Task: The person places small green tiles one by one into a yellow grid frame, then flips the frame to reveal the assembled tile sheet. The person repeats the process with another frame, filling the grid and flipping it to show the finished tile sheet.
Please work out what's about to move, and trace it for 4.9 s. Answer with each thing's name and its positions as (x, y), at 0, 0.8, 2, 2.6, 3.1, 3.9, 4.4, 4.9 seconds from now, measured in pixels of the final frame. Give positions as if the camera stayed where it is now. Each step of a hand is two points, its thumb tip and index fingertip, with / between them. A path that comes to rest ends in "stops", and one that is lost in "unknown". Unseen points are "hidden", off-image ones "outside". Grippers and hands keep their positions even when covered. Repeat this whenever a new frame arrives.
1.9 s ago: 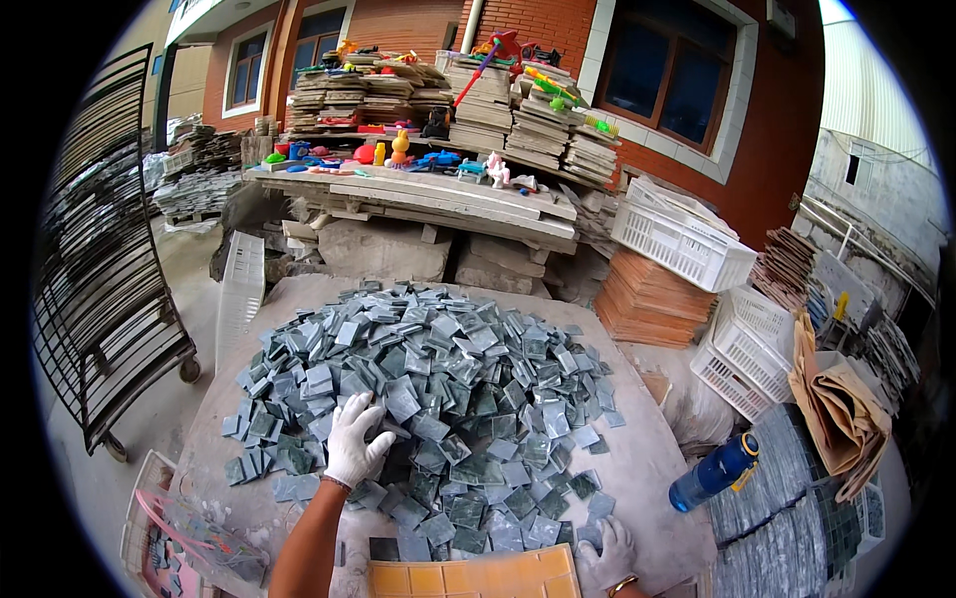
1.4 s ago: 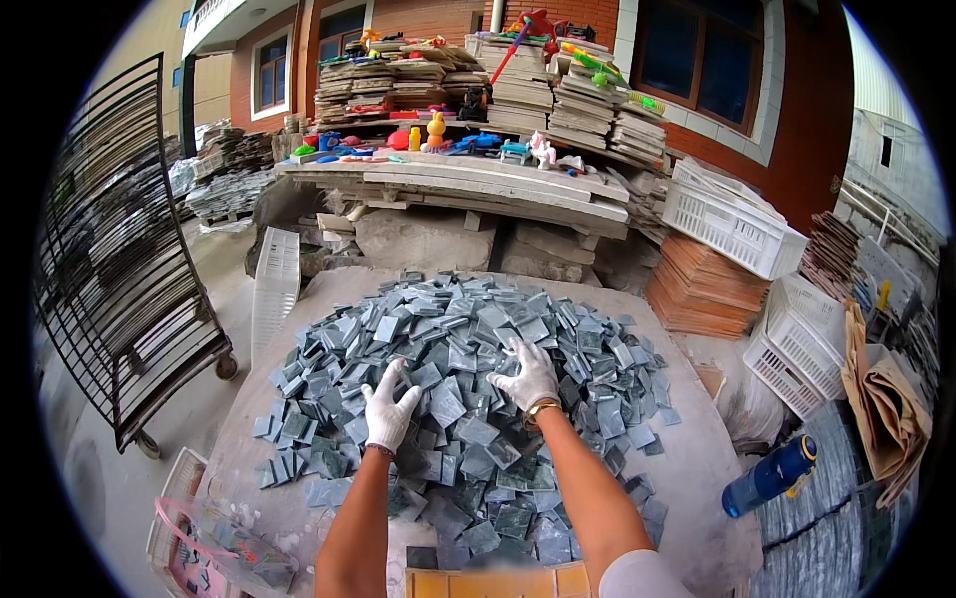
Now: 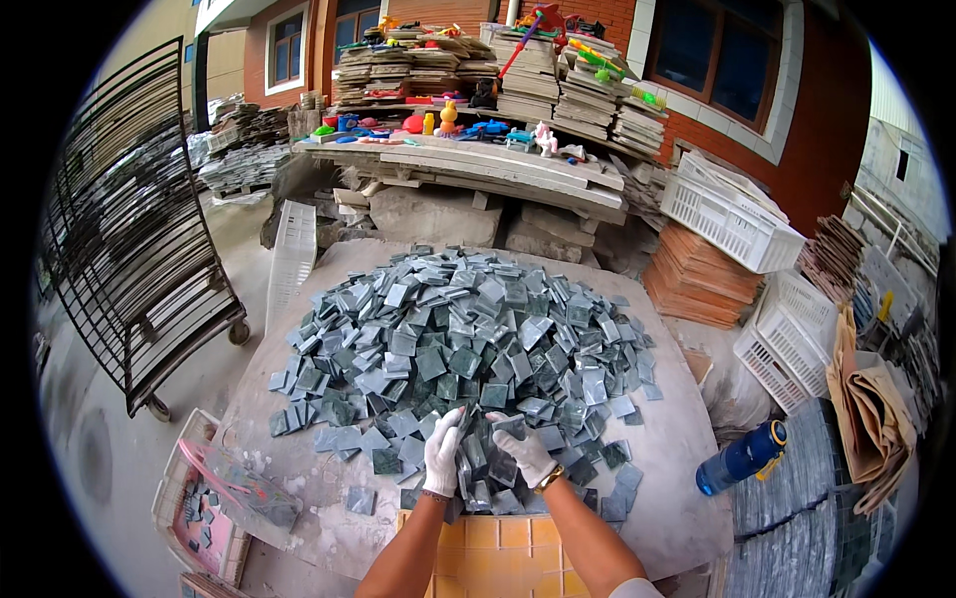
left hand: (454, 429)/(462, 412) outside/(514, 589) outside outside outside outside outside outside
right hand: (495, 432)/(490, 415) outside/(536, 583) outside outside outside outside outside outside

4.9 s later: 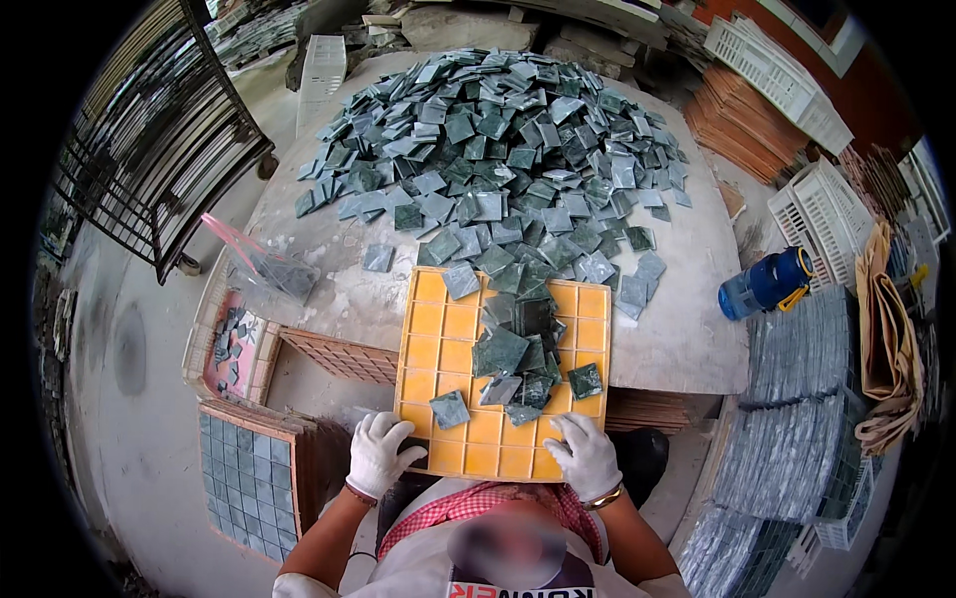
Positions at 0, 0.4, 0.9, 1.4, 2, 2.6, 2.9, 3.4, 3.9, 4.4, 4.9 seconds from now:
grey-green square tile: (450, 410) (452, 412) (446, 442) (442, 449) (442, 460) (440, 460) (442, 461) (450, 458) (448, 458) hidden hidden
dark green square tile: (523, 411) (536, 412) (547, 437) (570, 436) (550, 462) hidden hidden hidden hidden hidden hidden
grey-green square tile: hidden hidden hidden hidden hidden hidden hidden (523, 439) (516, 454) (520, 449) (512, 464)
left hand: (419, 453)/(410, 426) (458, 429)/(448, 390) (443, 462)/(437, 423) (435, 469)/(431, 435) (433, 480)/(435, 445) (442, 496)/(446, 475) (436, 482)/(431, 444) (439, 479)/(439, 443) (436, 476)/(438, 445) (467, 484)/(467, 442) (483, 455)/(496, 414)
right hand: (547, 444)/(557, 423) (524, 424)/(547, 388) (560, 447)/(568, 420) (577, 437)/(586, 410) (554, 477)/(556, 452) (518, 446)/(534, 414) (508, 424)/(535, 390) (528, 456)/(536, 417) (526, 471)/(522, 451) (530, 443)/(526, 431) (513, 476)/(512, 450)

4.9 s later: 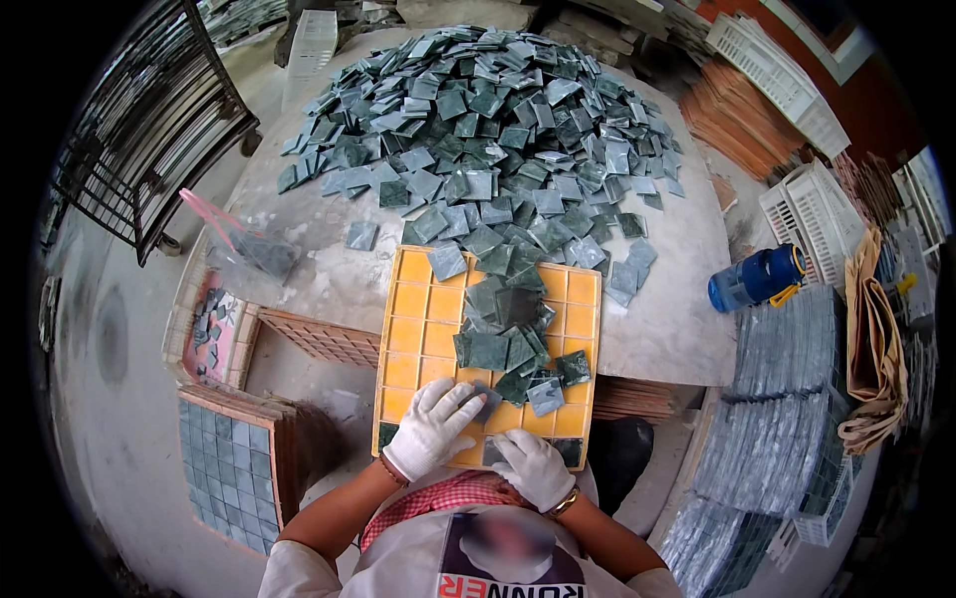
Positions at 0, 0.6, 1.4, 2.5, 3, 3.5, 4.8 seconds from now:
grey-green square tile: (485, 401) (472, 439) (472, 449) stops
grey-green square tile: (545, 396) (543, 396) (554, 431) (561, 422) (569, 421) stops
dark green square tile: hidden hidden (543, 384) (543, 384) (538, 385) (546, 402) (544, 415)
dark green square tile: hidden (510, 386) (510, 386) (474, 403) (472, 399) (471, 395) (481, 403)
left hand: (467, 442)/(481, 400) (459, 435)/(470, 418) (452, 466)/(458, 437) (465, 423)/(474, 389) (515, 401)/(532, 370) (528, 423)/(534, 382) (475, 423)/(476, 383)
right hand: (498, 464)/(497, 437) (526, 417)/(565, 376) (545, 451)/(564, 411) (560, 428)/(563, 405) (573, 386)/(572, 354) (566, 396)/(563, 372) (543, 432)/(548, 405)

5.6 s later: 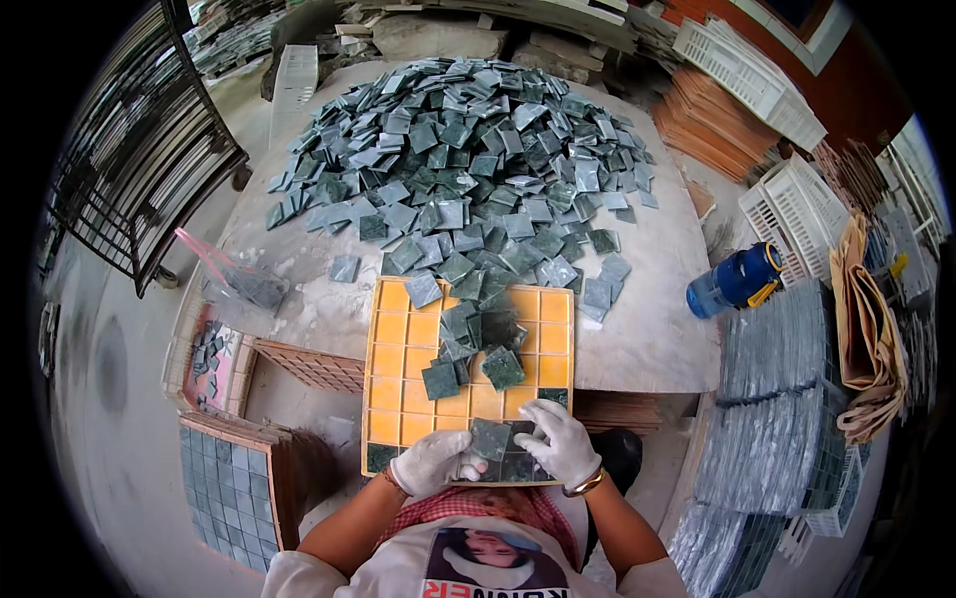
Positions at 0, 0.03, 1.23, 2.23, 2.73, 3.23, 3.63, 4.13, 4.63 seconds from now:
dark green square tile: (441, 381) (441, 381) (441, 379) (443, 433) (443, 437) (452, 435) (450, 435) (450, 435) hidden
dark green square tile: (503, 368) (503, 368) (501, 367) (565, 364) (520, 407) stops
dark green square tile: hidden hidden hidden (451, 371) (451, 371) (451, 371) (455, 370) (433, 395) (424, 397)
dark green square tile: hidden hidden hidden (501, 364) (501, 364) (501, 364) (500, 366) (487, 394) (529, 376)
left hand: (463, 433)/(487, 443) (462, 433)/(487, 443) (442, 403)/(431, 365) (446, 452)/(440, 419) (441, 450)/(443, 420) (455, 455)/(450, 422) (454, 395)/(443, 354) (433, 416)/(422, 380) (484, 406)/(481, 367)
right hand: (518, 439)/(522, 410) (518, 437)/(521, 408) (498, 406)/(516, 368) (556, 383)/(582, 339) (522, 425)/(523, 386) (522, 422)/(534, 383) (493, 384)/(517, 345) (489, 416)/(495, 373) (534, 390)/(509, 370)

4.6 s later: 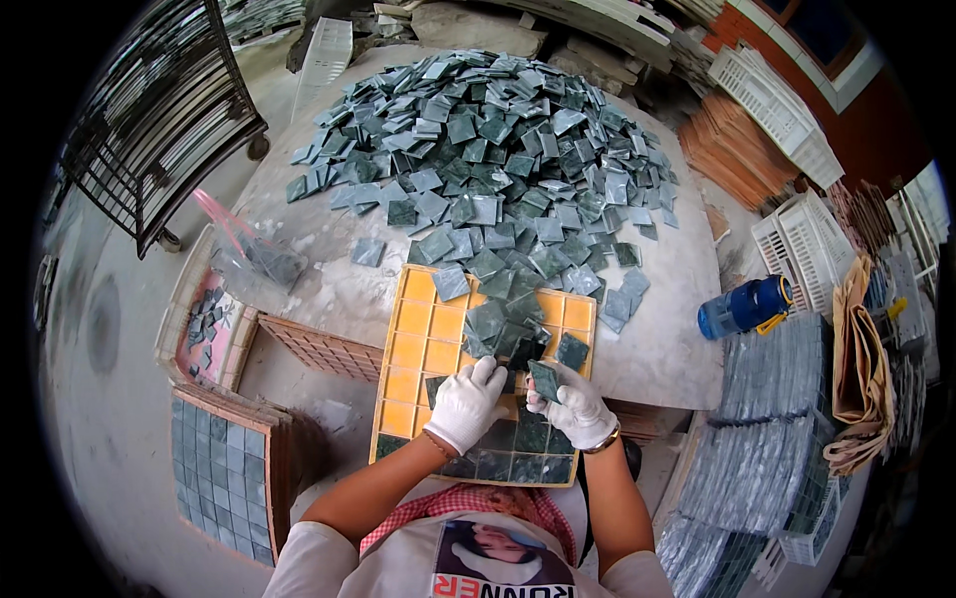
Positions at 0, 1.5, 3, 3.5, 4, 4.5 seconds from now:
dark green square tile: (544, 380) (492, 396) stops
grey-green square tile: hidden (463, 368) hidden (433, 425) (439, 409) (440, 432)
left hand: (499, 405)/(501, 366) (464, 447)/(467, 423) (421, 447)/(418, 411) (425, 443)/(421, 402) (403, 431)/(397, 408) (404, 439)/(399, 418)
right hand: (555, 394)/(530, 372) (527, 409)/(553, 378) (486, 403)/(482, 384) (444, 444)/(441, 408) (453, 404)/(451, 392) (444, 453)/(446, 435)

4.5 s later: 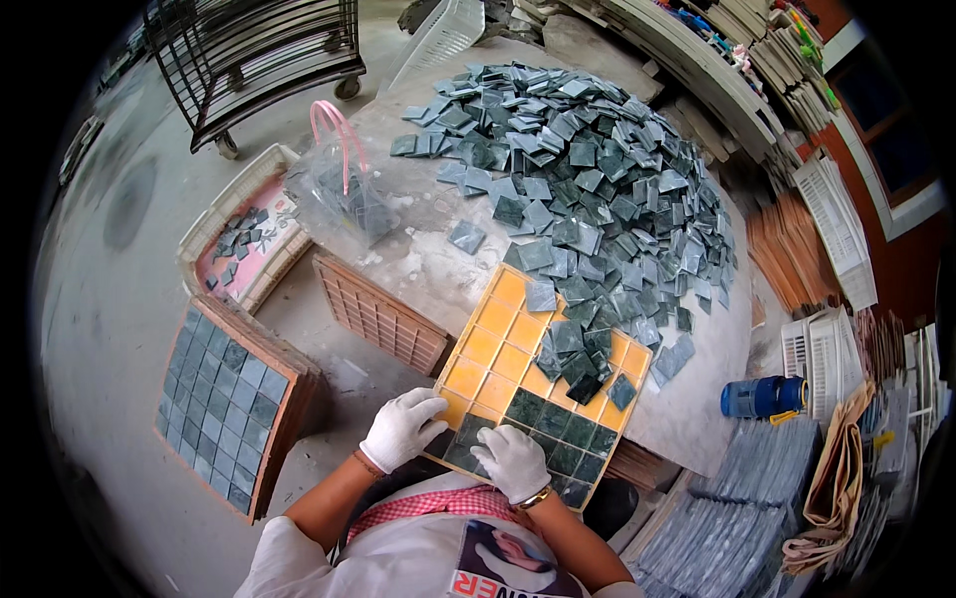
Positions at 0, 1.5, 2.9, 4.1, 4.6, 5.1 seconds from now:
dark green square tile: hidden (520, 372) (479, 375) (463, 379) stops
grey-green square tile: hidden (495, 375) (421, 422) (445, 411) (450, 411) hidden
left hand: (442, 428)/(445, 407) (513, 393)/(512, 370) (425, 439)/(422, 404) (438, 421)/(439, 393) (438, 427)/(448, 395) (478, 465)/(476, 413)
right hand: (473, 451)/(482, 435) (503, 406)/(521, 361) (492, 378)/(489, 359) (447, 423)/(455, 395) (481, 410)/(486, 386) (549, 371)/(569, 352)

